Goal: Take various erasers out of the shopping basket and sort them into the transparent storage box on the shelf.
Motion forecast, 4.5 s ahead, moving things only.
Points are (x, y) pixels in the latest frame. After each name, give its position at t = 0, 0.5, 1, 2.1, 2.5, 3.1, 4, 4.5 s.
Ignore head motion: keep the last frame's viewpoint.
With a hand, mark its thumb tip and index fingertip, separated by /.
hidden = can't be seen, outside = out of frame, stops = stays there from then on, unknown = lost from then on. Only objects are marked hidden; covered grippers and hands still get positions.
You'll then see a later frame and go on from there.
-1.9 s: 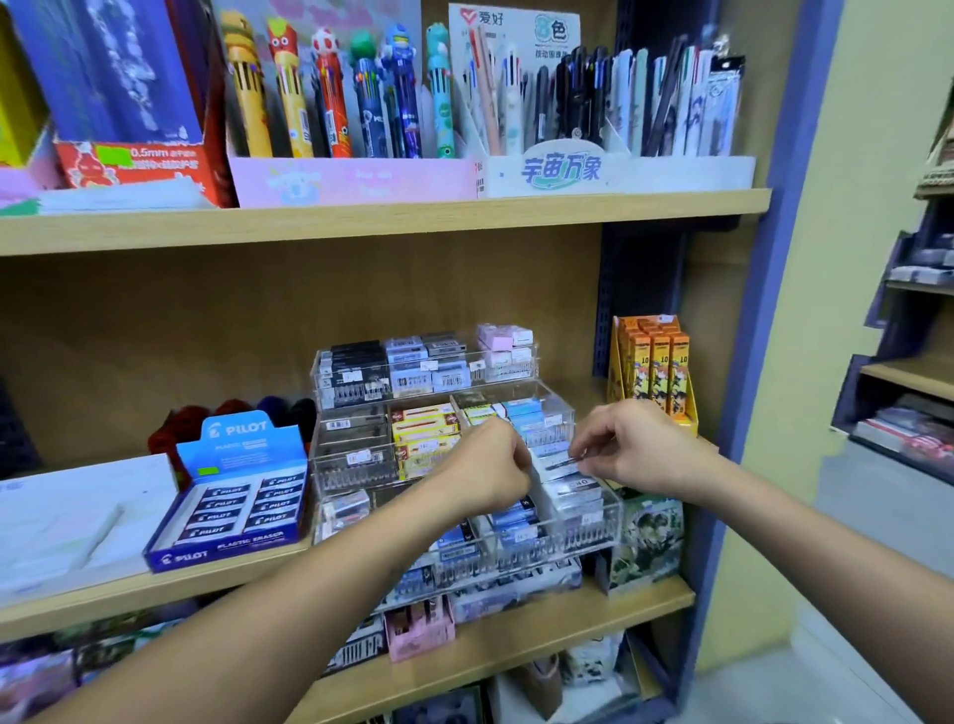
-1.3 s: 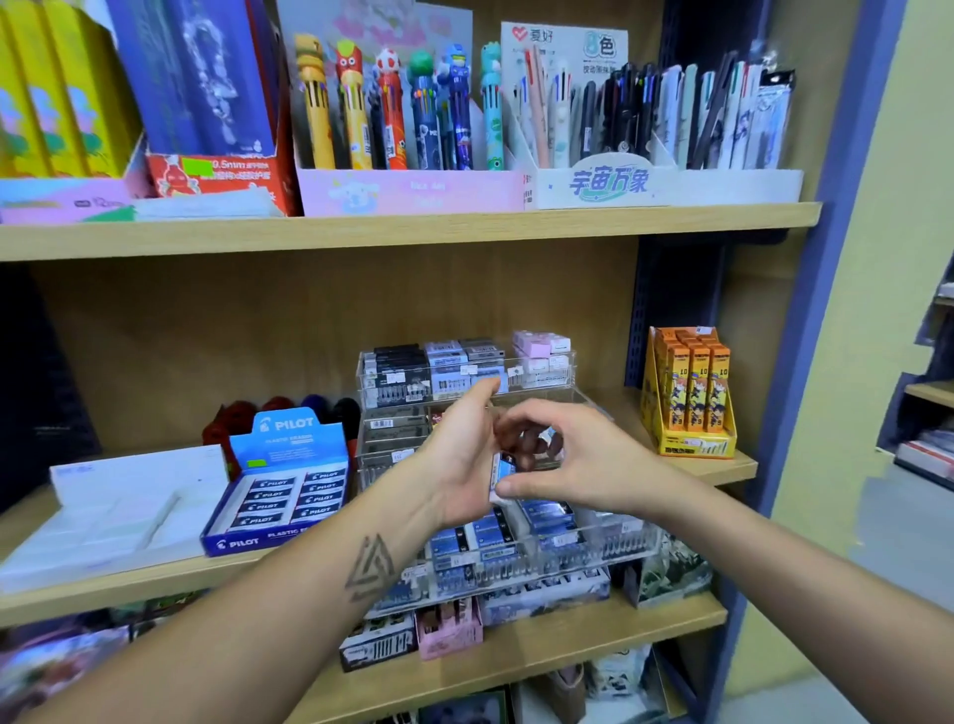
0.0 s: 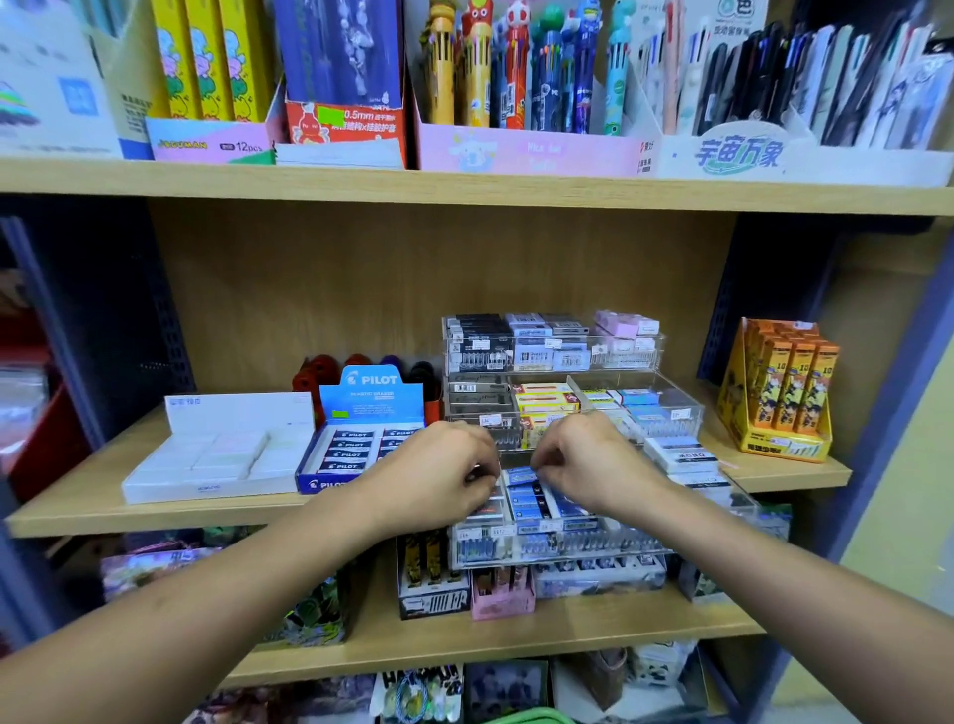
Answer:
left hand: (495, 475)/(501, 476) (443, 462)/(461, 459) outside outside outside outside outside outside
right hand: (539, 467)/(531, 471) (487, 480)/(464, 476) outside outside outside outside outside outside

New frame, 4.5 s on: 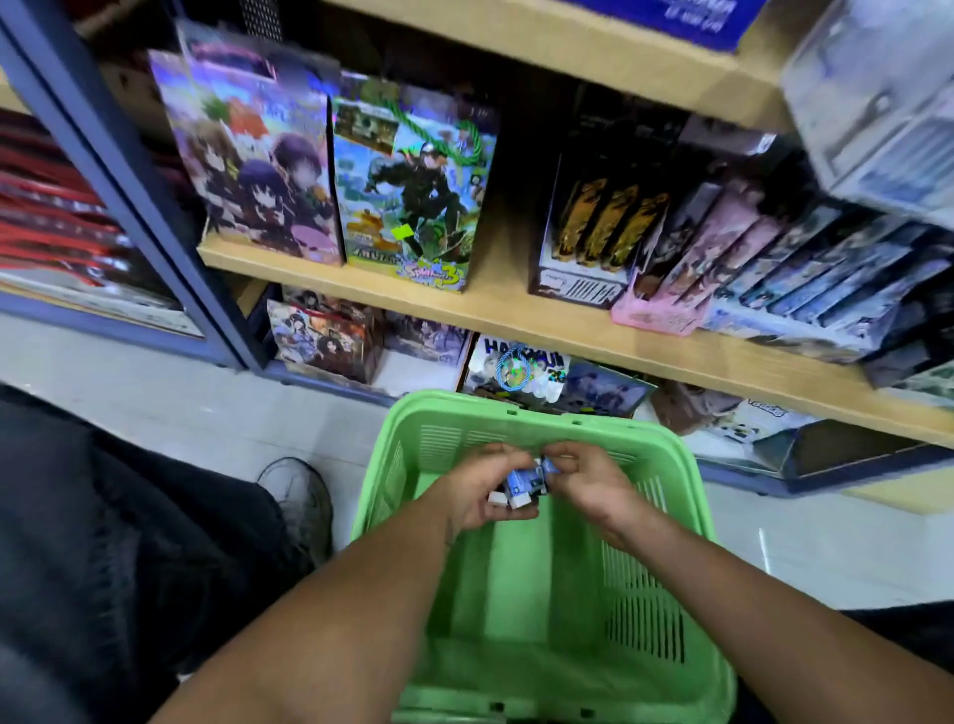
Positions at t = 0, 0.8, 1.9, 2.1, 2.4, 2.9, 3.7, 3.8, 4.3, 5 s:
white eraser with light blue sleeve: (519, 488) (504, 222) outside outside outside outside outside outside outside outside
navy Pilot eraser: (543, 473) hidden hidden hidden outside outside hidden hidden hidden hidden
left hand: (537, 468)/(530, 461) (635, 128)/(606, 110) outside outside outside outside outside outside outside outside
right hand: (543, 487)/(544, 458) (588, 208)/(637, 112) outside outside outside outside outside outside outside outside

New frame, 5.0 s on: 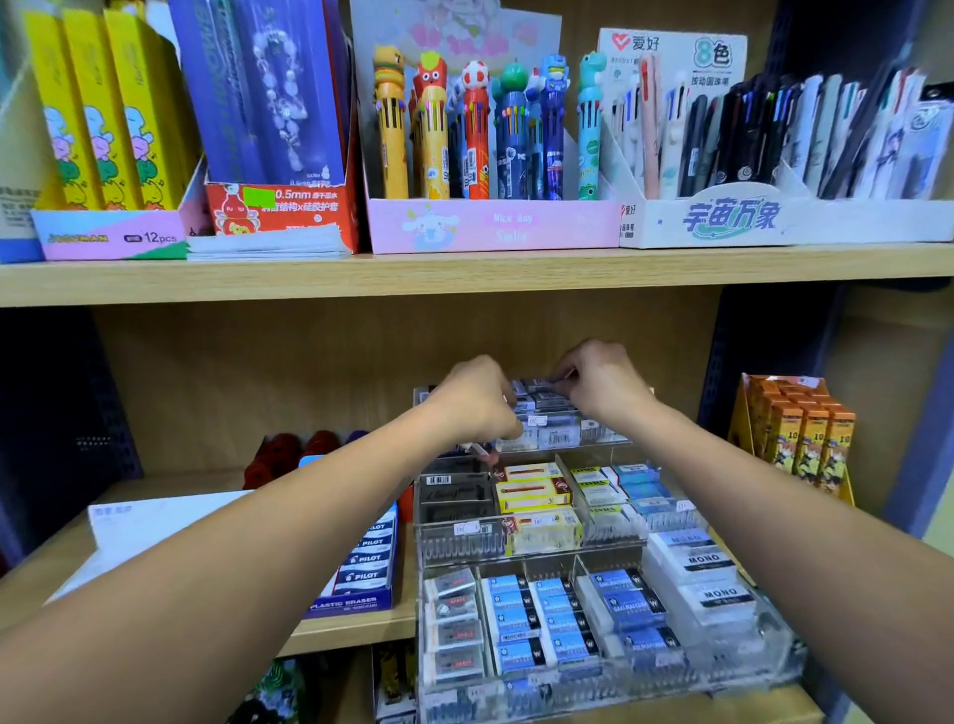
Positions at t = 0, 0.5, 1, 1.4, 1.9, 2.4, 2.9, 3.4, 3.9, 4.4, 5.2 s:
small blue and black eraser: (490, 481) (505, 458) (512, 509) (531, 643) (519, 638) (519, 638) (519, 638) (519, 638) hidden hidden hidden
white eraser with light blue sleeve: (464, 503) (482, 478) (458, 568) (429, 634) (494, 613) (620, 564) (643, 633) (646, 644) hidden hidden hidden
navy Pilot eraser: hidden hidden hidden hidden (471, 594) (528, 569) (561, 580) (512, 578) (361, 530) (344, 538) hidden
navy Pilot eraser: hidden hidden hidden hidden hidden hidden hidden (476, 595) (380, 588) (298, 582) hidden
left hand: (508, 432)/(506, 407) (530, 415)/(511, 423) (505, 472)/(504, 505) (512, 537)/(491, 567) (502, 582)/(511, 557) (558, 547)/(558, 543) (562, 571)/(573, 558) (505, 584)/(506, 529) (289, 548)/(309, 528) (284, 620)/(305, 581) (291, 611)/(289, 575)
right hand: (558, 383)/(552, 378) (517, 477)/(519, 441) (525, 528)/(519, 501) (559, 640)/(554, 626) (545, 588)/(513, 544) (636, 567)/(625, 537) (655, 638)/(660, 622) (533, 584)/(500, 540) (372, 530)/(372, 518) (366, 514)/(354, 513) (334, 519)/(321, 509)

